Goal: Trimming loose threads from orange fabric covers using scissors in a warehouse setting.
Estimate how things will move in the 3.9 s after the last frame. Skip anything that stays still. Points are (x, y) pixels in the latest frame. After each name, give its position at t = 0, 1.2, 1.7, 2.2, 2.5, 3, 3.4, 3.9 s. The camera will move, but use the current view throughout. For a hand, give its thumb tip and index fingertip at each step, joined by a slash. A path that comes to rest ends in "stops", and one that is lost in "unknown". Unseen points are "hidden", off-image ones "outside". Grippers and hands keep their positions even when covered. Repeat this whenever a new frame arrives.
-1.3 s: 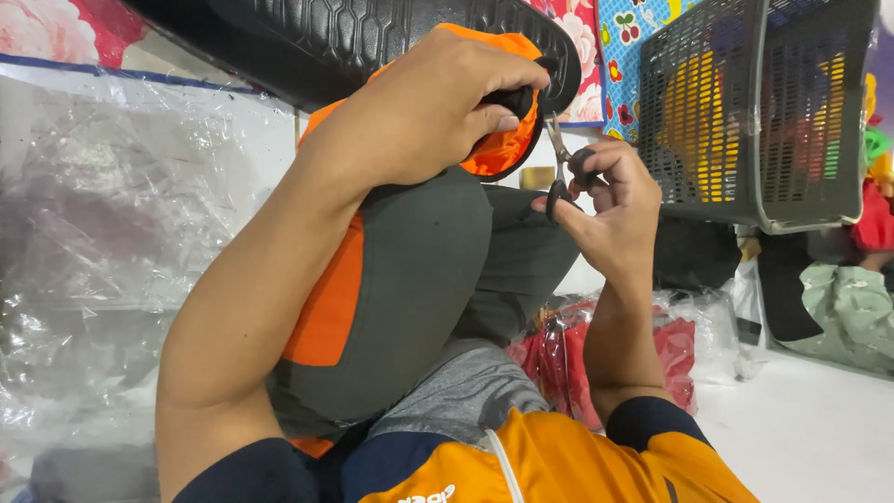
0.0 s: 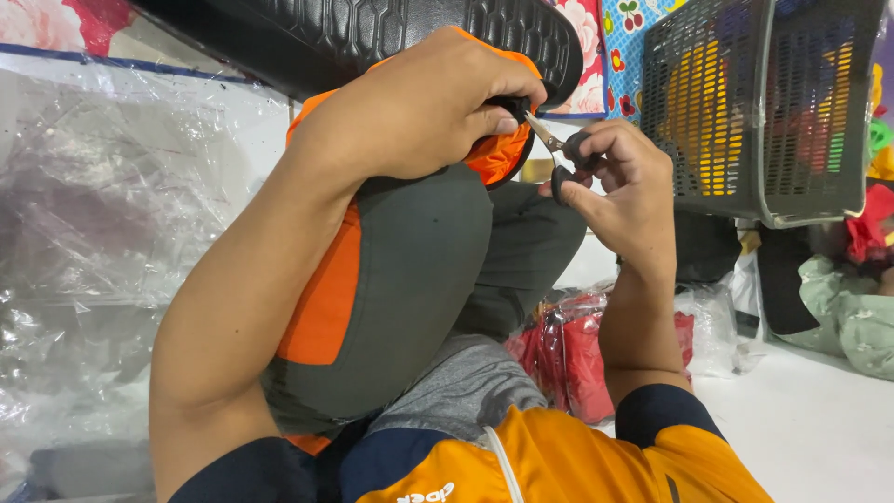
orange fabric cover with black trim: (500, 119) (512, 104) (520, 101) (519, 108) (517, 111) (519, 132) (510, 111) (504, 116)
black-handled scissors: (557, 148) (595, 90) hidden hidden hidden hidden (590, 139) (553, 161)
left hand: (505, 119)/(530, 111) (500, 120)/(544, 78) (492, 117)/(554, 53) (506, 115)/(550, 77) (516, 120)/(535, 105) (519, 116)/(530, 116) (505, 112)/(519, 100) (498, 120)/(528, 98)
right hand: (546, 184)/(582, 161) (572, 92)/(596, 90) (546, 96)/(544, 105) (542, 97)/(542, 103) (540, 84)/(539, 89) (567, 74)/(559, 75) (565, 167)/(599, 147) (532, 201)/(579, 167)

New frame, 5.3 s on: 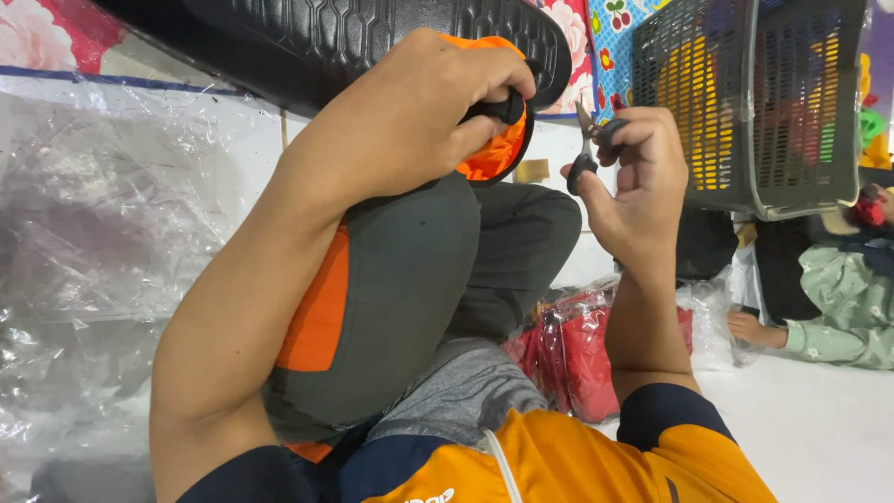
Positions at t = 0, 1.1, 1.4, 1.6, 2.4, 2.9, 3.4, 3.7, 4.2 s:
black-handled scissors: (588, 138) (554, 149) (556, 146) (554, 147) (550, 153) (542, 152) stops
left hand: (486, 121)/(516, 100) (499, 129)/(497, 124) (495, 128)/(492, 124) (495, 126)/(491, 124) (494, 127)/(493, 121) (489, 129)/(495, 115) (486, 129)/(491, 116) (487, 129)/(489, 116) (489, 125)/(481, 127)
right hand: (575, 160)/(609, 150) (562, 171)/(591, 159) (559, 167)/(591, 158) (557, 169)/(590, 160) (555, 181)/(582, 162) (541, 176)/(572, 164) (550, 175)/(577, 163) (547, 177)/(574, 162) (545, 169)/(565, 158)

